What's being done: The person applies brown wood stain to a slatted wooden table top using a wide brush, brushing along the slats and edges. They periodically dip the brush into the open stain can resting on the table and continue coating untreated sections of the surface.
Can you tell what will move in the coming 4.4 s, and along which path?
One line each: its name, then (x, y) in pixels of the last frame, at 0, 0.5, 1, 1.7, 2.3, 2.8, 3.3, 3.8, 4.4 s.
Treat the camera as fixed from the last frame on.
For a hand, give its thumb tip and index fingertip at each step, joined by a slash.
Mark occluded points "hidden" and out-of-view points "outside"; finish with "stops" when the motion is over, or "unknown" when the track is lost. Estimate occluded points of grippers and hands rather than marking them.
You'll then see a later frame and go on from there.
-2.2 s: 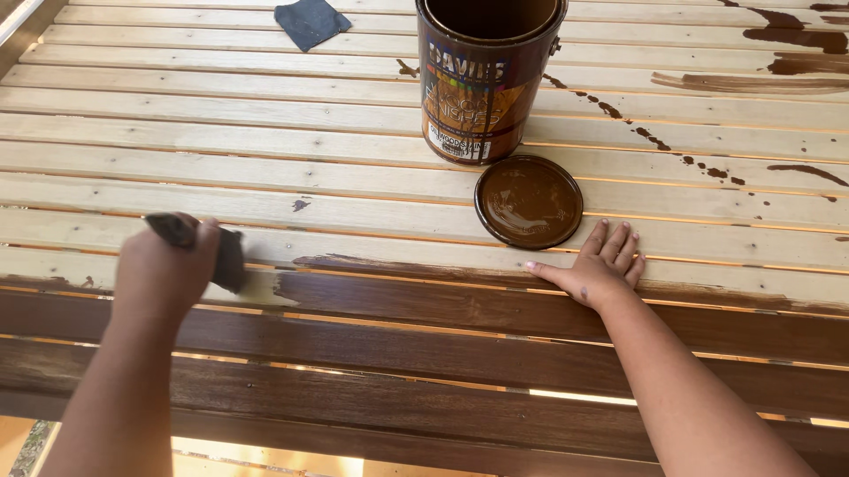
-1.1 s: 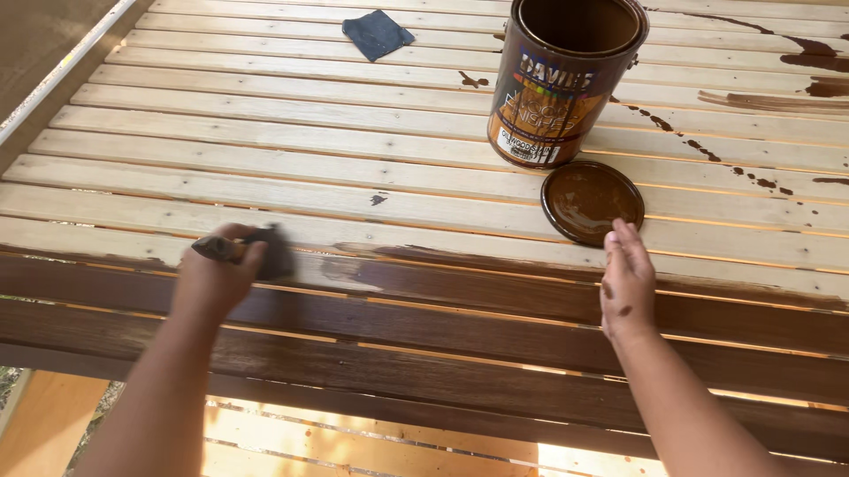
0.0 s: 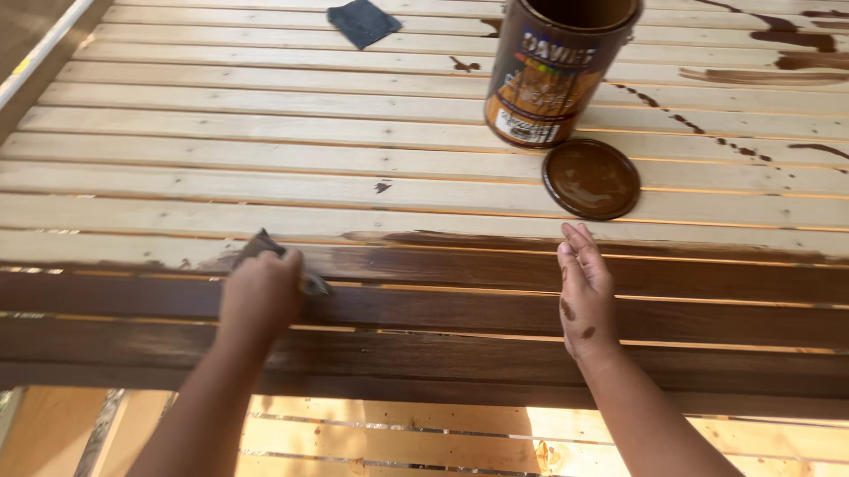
wide paintbrush with dark handle: (279, 265) (502, 175) (580, 181) (518, 173) (151, 257) (59, 250) (233, 264) (394, 284) (40, 255)
left hand: (294, 269)/(292, 265) (521, 174)/(512, 160) (580, 182)/(578, 165) (523, 161)/(521, 166) (173, 233)/(173, 225) (92, 241)/(82, 228) (251, 274)/(253, 270) (392, 299)/(395, 287) (66, 267)/(70, 256)
right hand: (567, 249)/(562, 227) (693, 255)/(663, 248) (658, 217)/(599, 236) (663, 215)/(591, 231) (592, 232)/(549, 228) (494, 244)/(463, 238) (518, 251)/(483, 246) (506, 256)/(479, 250) (397, 269)/(394, 259)

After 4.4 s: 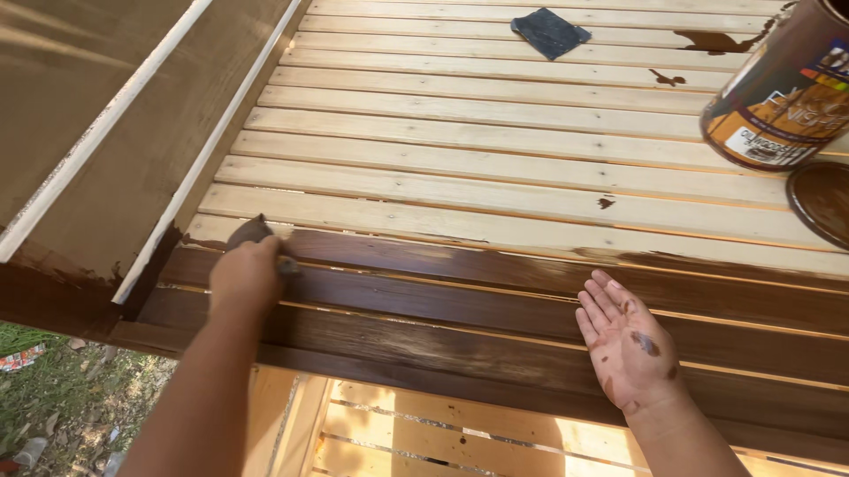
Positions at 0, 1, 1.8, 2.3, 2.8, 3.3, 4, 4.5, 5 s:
wide paintbrush with dark handle: (263, 246) (263, 238) (186, 209) (180, 222) (168, 227) (201, 232) (170, 194) (187, 254) (164, 233)
left hand: (282, 259)/(283, 249) (270, 257)/(276, 232) (195, 210)/(196, 198) (190, 228)/(191, 216) (177, 210)/(164, 220) (203, 231)/(196, 230) (191, 207)/(173, 180) (189, 255)/(182, 244) (180, 238)/(169, 228)
right hand: (620, 290)/(597, 277) (587, 264)/(568, 255) (586, 289)/(565, 279) (576, 283)/(556, 275) (570, 283)/(554, 274) (564, 285)/(547, 271) (586, 301)/(574, 285) (564, 291)/(553, 277) (554, 290)/(544, 274)

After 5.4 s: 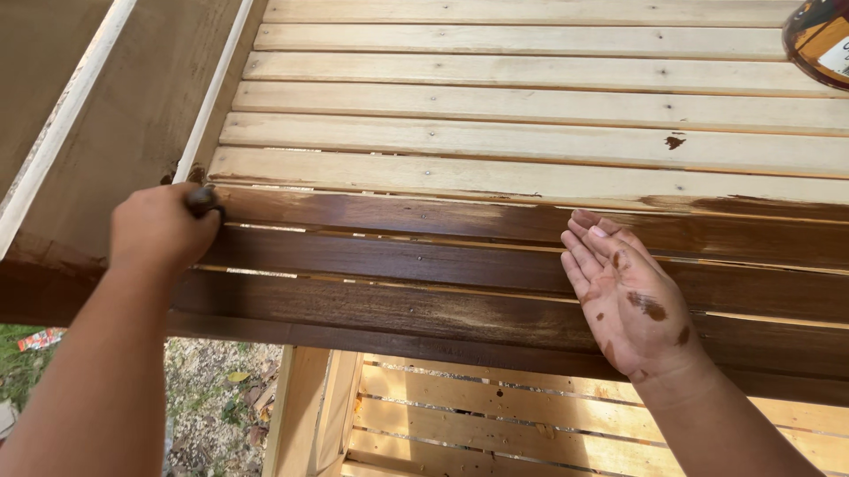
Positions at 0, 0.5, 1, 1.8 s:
wide paintbrush with dark handle: (203, 200) (234, 200) (205, 185) (160, 184)
left hand: (214, 217)/(206, 208) (226, 205)/(227, 202) (217, 205)/(201, 198) (189, 172)/(167, 187)
right hand: (607, 237)/(591, 220) (663, 248)/(642, 222) (633, 245)/(611, 221) (611, 243)/(593, 223)

